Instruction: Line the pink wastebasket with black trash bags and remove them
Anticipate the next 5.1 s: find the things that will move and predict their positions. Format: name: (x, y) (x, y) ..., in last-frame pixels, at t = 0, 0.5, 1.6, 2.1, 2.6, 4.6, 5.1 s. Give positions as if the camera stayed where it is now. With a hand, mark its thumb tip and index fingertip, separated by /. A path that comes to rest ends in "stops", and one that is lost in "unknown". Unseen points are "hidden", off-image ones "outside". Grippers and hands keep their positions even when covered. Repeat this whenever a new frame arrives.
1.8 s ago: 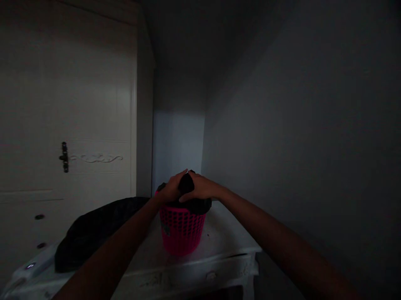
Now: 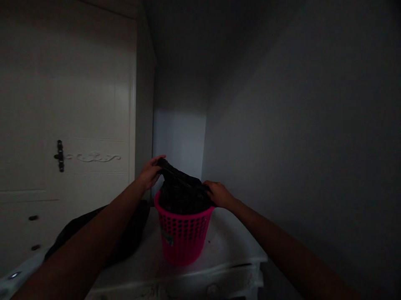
black trash bag: (184, 193) (189, 184) (188, 190) (188, 194) (183, 200) (179, 200) (178, 203)
left hand: (166, 168)/(166, 158) (160, 172)/(159, 166) (164, 173)/(169, 173) (161, 166)/(161, 175) (166, 166)/(169, 178) (171, 172)/(173, 181) (145, 205)/(144, 198)
right hand: (209, 192)/(201, 188) (220, 173)/(217, 164) (224, 191)/(225, 189) (230, 189)/(226, 188) (206, 169)/(204, 179) (189, 196)/(189, 195) (189, 193)/(191, 182)

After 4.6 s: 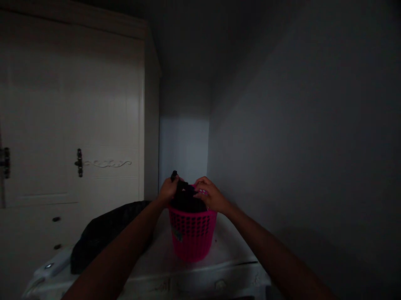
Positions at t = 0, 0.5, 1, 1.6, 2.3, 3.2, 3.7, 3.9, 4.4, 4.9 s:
black trash bag: (187, 199) (186, 202) (183, 193) (235, 189) (230, 211) (233, 215) stops
left hand: (179, 174)/(181, 183) (157, 204)/(155, 199) (185, 246)/(166, 221) unknown
right hand: (196, 196)/(196, 195) (196, 193)/(197, 184) (191, 185)/(189, 181) (248, 171)/(250, 166) (227, 218)/(229, 207) (226, 236)/(219, 229) (228, 234)/(225, 235) (229, 234)/(226, 237) stops

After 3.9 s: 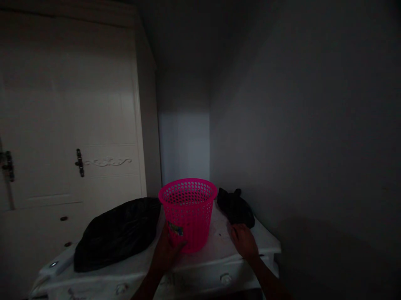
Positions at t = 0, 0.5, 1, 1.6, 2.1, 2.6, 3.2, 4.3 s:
left hand: (183, 239)/(171, 217) (184, 239)/(172, 216) (183, 238)/(171, 217) (184, 239)/(172, 216) (184, 238)/(171, 216) (183, 239)/(172, 217) (183, 239)/(172, 216) (172, 245)/(162, 225)

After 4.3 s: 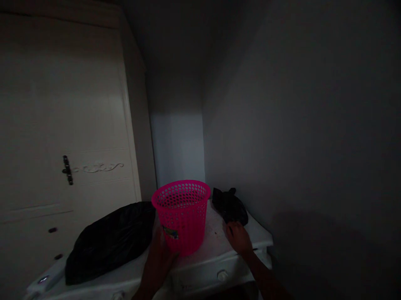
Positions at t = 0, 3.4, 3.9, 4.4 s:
black trash bag: (112, 241) (192, 181) (174, 201) (173, 200)
left hand: (169, 247)/(158, 228) (140, 179)/(141, 162) (161, 172)/(166, 177) (144, 187)/(148, 192)
right hand: (229, 226)/(227, 228) (192, 146)/(186, 141) unknown

